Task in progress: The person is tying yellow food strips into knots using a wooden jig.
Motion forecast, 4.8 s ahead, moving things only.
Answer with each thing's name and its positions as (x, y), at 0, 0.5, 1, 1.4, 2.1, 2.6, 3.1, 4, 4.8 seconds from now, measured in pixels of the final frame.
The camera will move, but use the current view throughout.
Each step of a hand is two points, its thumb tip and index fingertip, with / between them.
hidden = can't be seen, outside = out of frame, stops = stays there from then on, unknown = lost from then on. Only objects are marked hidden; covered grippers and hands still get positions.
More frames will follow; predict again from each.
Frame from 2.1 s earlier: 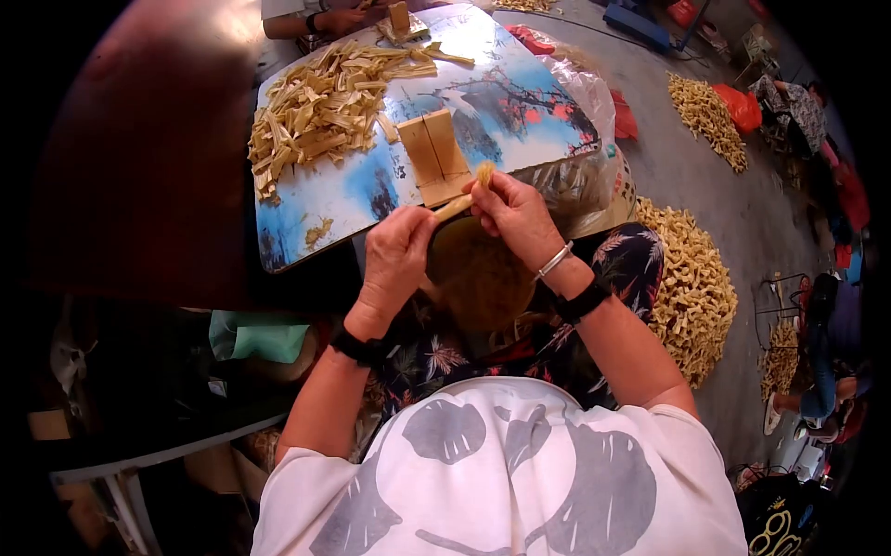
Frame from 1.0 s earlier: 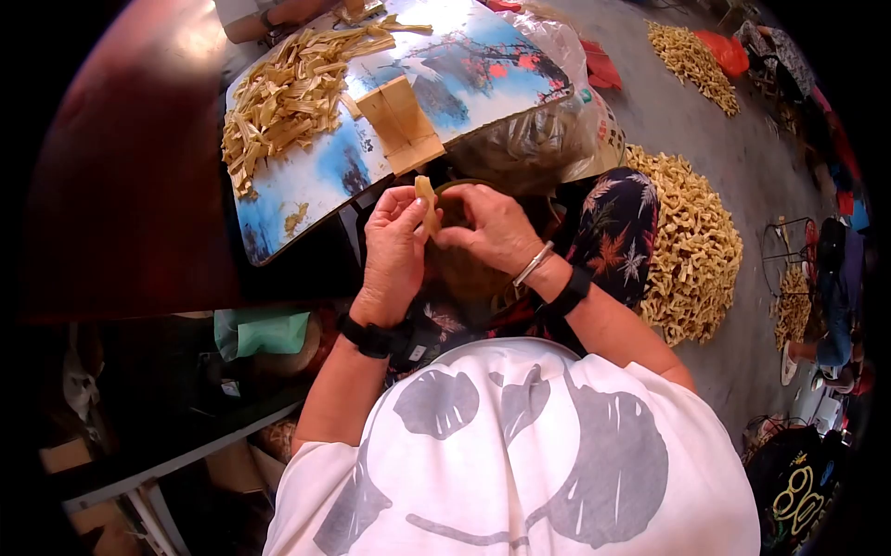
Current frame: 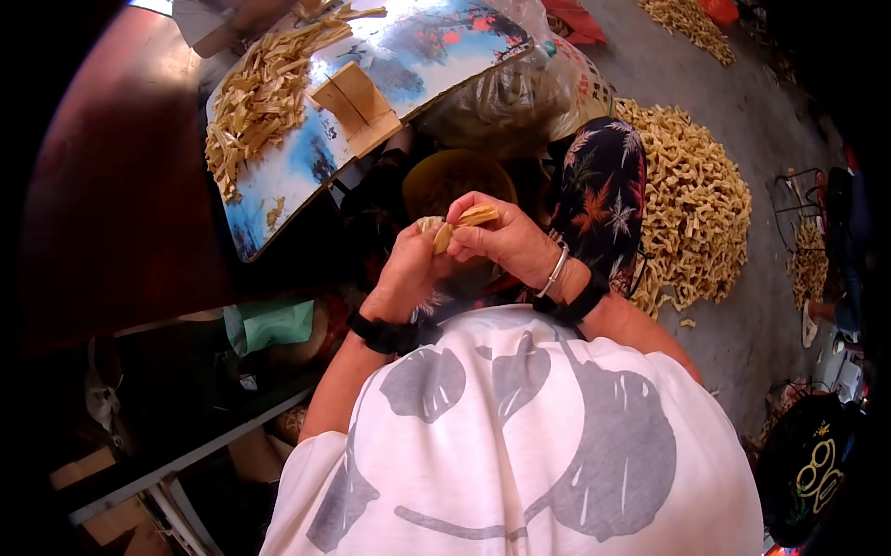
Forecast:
long yellow tofu skin strip: (457, 227) (452, 234) (449, 242) (442, 224) (443, 224) (429, 207) (452, 208) (439, 212) (339, 106)
left hand: (444, 223)/(452, 228) (427, 245)/(429, 240) (433, 223)/(435, 207) (436, 231)/(437, 212) (444, 226)/(445, 218) (416, 214)/(425, 203) (438, 225)/(445, 228) (431, 214)/(442, 227) (334, 106)/(335, 111)
right hand: (457, 220)/(453, 229) (452, 222)/(452, 216) (440, 209)/(436, 214) (445, 214)/(445, 211) (449, 209)/(446, 202) (456, 224)/(456, 200) (432, 229)/(441, 209) (432, 190)/(438, 192) (359, 84)/(367, 81)

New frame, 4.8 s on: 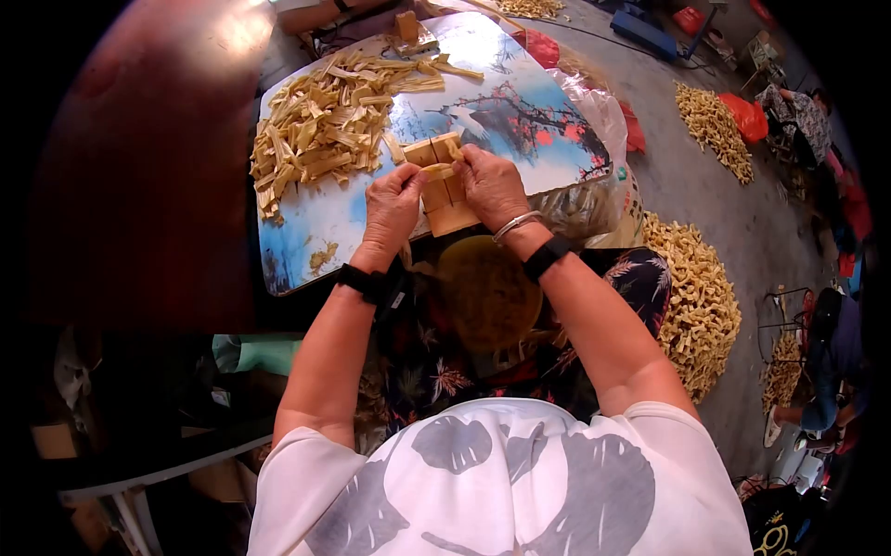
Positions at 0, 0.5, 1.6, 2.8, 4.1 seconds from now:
long yellow tofu skin strip: (429, 174) (407, 218) (470, 304) (477, 327) (496, 335)
yellow tofu skin knot: hidden (474, 212) (496, 308) (520, 320) (514, 336)
left hand: (423, 171)/(421, 176) (433, 205)/(435, 197) (483, 296)/(498, 301) (504, 321)/(511, 321) (508, 345)/(509, 335)
right hand: (457, 160)/(465, 159) (482, 221)/(486, 209) (512, 319)/(510, 318) (528, 316)/(521, 310) (518, 336)/(519, 329)

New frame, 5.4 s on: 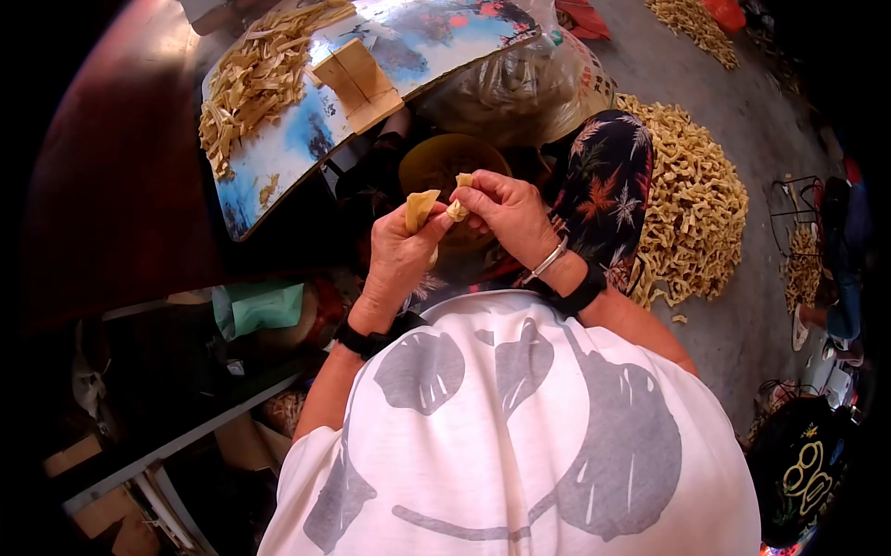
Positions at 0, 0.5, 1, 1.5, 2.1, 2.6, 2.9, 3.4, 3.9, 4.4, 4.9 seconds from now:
long yellow tofu skin strip: (419, 211) (426, 217) (407, 201) (395, 196) (432, 191) (448, 214) (458, 201) (450, 198) (435, 193) (422, 186) (441, 183)
left hand: (449, 216)/(447, 213) (452, 223)/(456, 221) (435, 196)/(437, 203) (416, 190)/(424, 190) (417, 205)/(426, 218) (446, 209)/(453, 204) (436, 209)/(437, 197) (433, 207)/(442, 182) (423, 194)/(427, 199) (423, 196)/(428, 181) (427, 203)/(433, 204)
right hand: (457, 196)/(453, 197) (453, 205)/(453, 207) (446, 211)/(449, 222) (448, 210)/(450, 215) (421, 183)/(419, 179) (449, 209)/(445, 197) (458, 181)/(455, 190) (447, 198)/(445, 196) (442, 194)/(446, 194) (438, 206)/(447, 196) (428, 191)/(427, 191)

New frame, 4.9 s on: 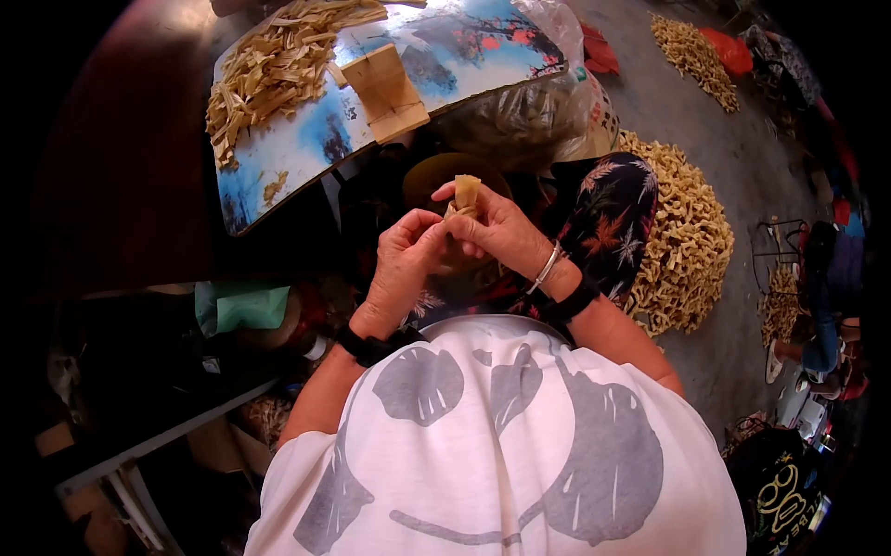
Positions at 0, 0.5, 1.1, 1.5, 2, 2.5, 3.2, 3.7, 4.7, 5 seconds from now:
long yellow tofu skin strip: (462, 206) (453, 215) (369, 87) (356, 141) (419, 158) (438, 232) (462, 235) (456, 233) (448, 202) (458, 217)
left hand: (446, 224)/(450, 225) (439, 225)/(447, 231) (360, 90)/(362, 95) (353, 87)/(359, 95) (410, 166)/(415, 158) (427, 213)/(452, 225) (444, 231)/(454, 207) (450, 230)/(456, 212) (452, 223)/(456, 206) (446, 231)/(445, 223)
right hand: (450, 213)/(447, 213) (458, 191)/(464, 198) (400, 62)/(403, 71) (406, 69)/(412, 71) (419, 172)/(431, 148) (440, 249)/(437, 244) (467, 210)/(461, 220) (470, 218)/(455, 228) (459, 208)/(464, 199) (459, 200)/(461, 202)

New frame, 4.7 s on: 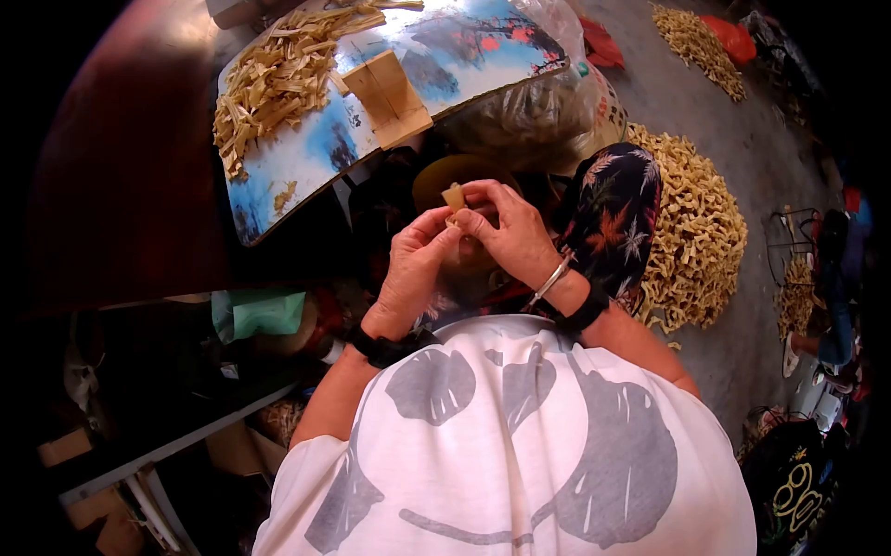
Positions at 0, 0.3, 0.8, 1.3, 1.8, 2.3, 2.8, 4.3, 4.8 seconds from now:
long yellow tofu skin strip: (454, 206) (465, 220) (449, 239) (447, 207) (431, 174) (370, 86) (383, 157) (448, 241) (465, 227)
left hand: (458, 227)/(463, 210) (453, 235)/(453, 227) (440, 243)/(442, 244) (449, 215)/(451, 214) (422, 181)/(419, 179) (356, 89)/(357, 95) (381, 150)/(387, 141) (425, 216)/(429, 209) (450, 233)/(454, 220)
right hand: (465, 211)/(470, 202) (465, 204)/(468, 205) (460, 230)/(469, 226) (453, 184)/(463, 192) (431, 157)/(441, 158) (396, 69)/(402, 65) (435, 142)/(447, 126) (472, 258)/(466, 236) (467, 225)/(467, 209)

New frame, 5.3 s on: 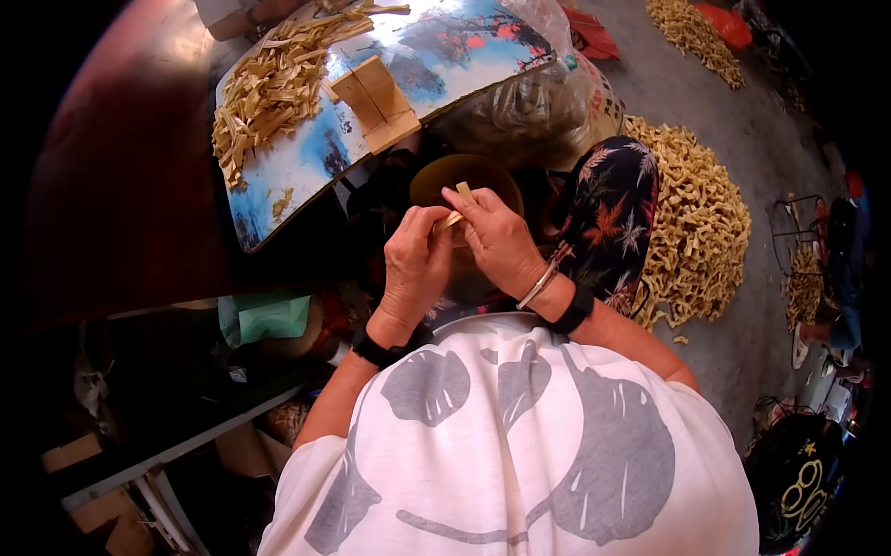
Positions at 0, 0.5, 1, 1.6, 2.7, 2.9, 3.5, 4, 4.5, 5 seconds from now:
long yellow tofu skin strip: (451, 220) (456, 220) (451, 226) (424, 213) (447, 206) (441, 226) (436, 218) (355, 105) (343, 153) (432, 189)
left hand: (447, 228)/(447, 216) (438, 225)/(433, 211) (436, 220)/(437, 217) (431, 217)/(430, 200) (434, 228)/(444, 233) (429, 230)/(439, 238) (424, 195)/(427, 192) (345, 109)/(344, 104) (339, 116)/(348, 113) (408, 184)/(425, 188)
right hand: (460, 226)/(453, 187) (460, 224)/(457, 218) (453, 211)/(445, 222) (446, 227)/(451, 214) (437, 220)/(442, 215) (440, 211)/(449, 207) (433, 214)/(438, 222) (381, 78)/(391, 80) (399, 89)/(411, 86) (420, 172)/(420, 171)

